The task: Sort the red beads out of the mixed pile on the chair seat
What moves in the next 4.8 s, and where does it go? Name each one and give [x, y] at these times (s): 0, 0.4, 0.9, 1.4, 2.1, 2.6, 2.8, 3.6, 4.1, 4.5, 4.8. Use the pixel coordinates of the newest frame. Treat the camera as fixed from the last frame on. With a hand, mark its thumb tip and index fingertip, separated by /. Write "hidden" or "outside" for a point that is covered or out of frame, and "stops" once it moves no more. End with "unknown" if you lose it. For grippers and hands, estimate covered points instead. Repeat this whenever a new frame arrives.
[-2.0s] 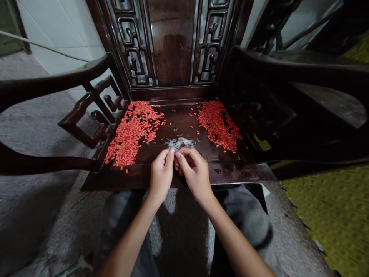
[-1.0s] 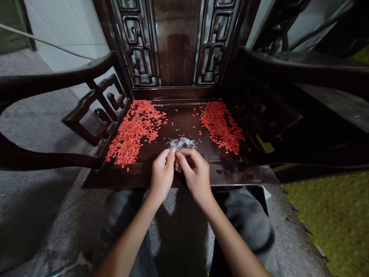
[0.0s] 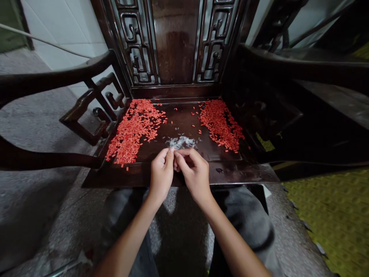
left hand: [174, 149]/[177, 160] [174, 149]/[178, 160] [174, 149]/[176, 161] [173, 149]/[175, 163] [167, 147]/[170, 145] [163, 144]/[156, 135] stops
right hand: [179, 155]/[174, 156] [179, 155]/[176, 155] [180, 155]/[175, 154] [180, 154]/[175, 153] [186, 147]/[184, 140] [174, 113]/[175, 109] [164, 111]/[169, 107] [186, 102]/[191, 99] [189, 102]/[194, 99] [172, 106]/[175, 103] [180, 107]/[182, 104]

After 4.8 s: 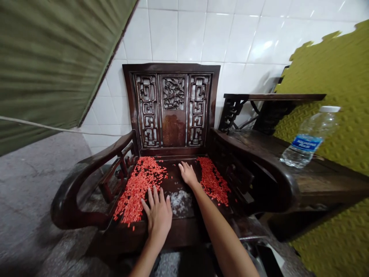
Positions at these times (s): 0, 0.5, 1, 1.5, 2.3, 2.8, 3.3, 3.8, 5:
left hand: [167, 198]/[161, 189] [166, 197]/[161, 189] [167, 198]/[159, 190] [160, 191]/[156, 183] [154, 185]/[155, 185] [167, 190]/[169, 189] [174, 191]/[177, 188] [176, 193]/[179, 191] [174, 193]/[176, 192]
right hand: [180, 165]/[181, 162] [188, 162]/[187, 160] [191, 167]/[190, 164] [180, 188]/[179, 182] [177, 198]/[177, 195] [178, 194]/[177, 196] [179, 189]/[176, 190] [180, 189]/[177, 192] [178, 193]/[173, 191]

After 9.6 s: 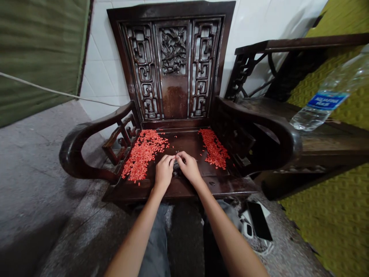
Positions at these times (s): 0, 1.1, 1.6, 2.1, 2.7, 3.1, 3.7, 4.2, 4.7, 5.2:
right hand: [178, 156]/[175, 158] [182, 153]/[180, 156] [182, 153]/[181, 156] [184, 153]/[182, 155] [184, 154]/[183, 155] [181, 155]/[180, 156] [179, 155]/[177, 157] [180, 155]/[177, 156] [179, 155]/[178, 159] [181, 154]/[180, 159]

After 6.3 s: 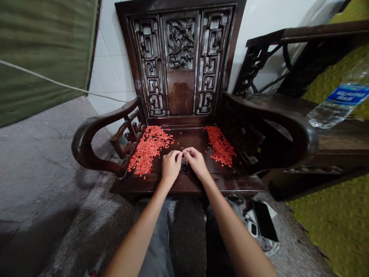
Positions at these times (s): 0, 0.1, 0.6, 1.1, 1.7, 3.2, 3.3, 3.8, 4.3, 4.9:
left hand: [181, 154]/[183, 155] [180, 154]/[182, 154] [162, 153]/[159, 147] [154, 153]/[153, 153] [161, 150]/[160, 151] [162, 150]/[163, 152] [163, 150]/[163, 152] [163, 150]/[163, 152] [163, 150]/[164, 154] [185, 149]/[186, 156]
right hand: [184, 151]/[183, 153] [184, 151]/[183, 154] [188, 151]/[189, 142] [188, 151]/[192, 142] [206, 188]/[216, 171] [186, 159]/[190, 149] [185, 160]/[188, 149] [179, 155]/[187, 147] [187, 151]/[189, 150] [192, 150]/[189, 153]

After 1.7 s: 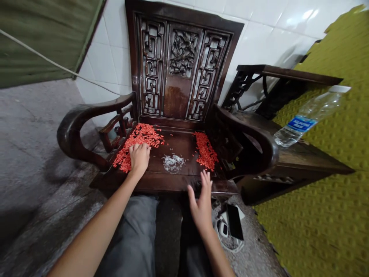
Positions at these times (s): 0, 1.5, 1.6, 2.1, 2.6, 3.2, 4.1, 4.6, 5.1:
left hand: [150, 148]/[149, 149] [152, 149]/[152, 151] [153, 148]/[152, 151] [153, 149]/[153, 151] [153, 149]/[153, 152] [175, 150]/[175, 157] stops
right hand: [190, 187]/[201, 173] [175, 160]/[179, 150] [173, 160]/[177, 151] [168, 155]/[176, 149] [176, 152]/[178, 151] [181, 152]/[177, 154] stops

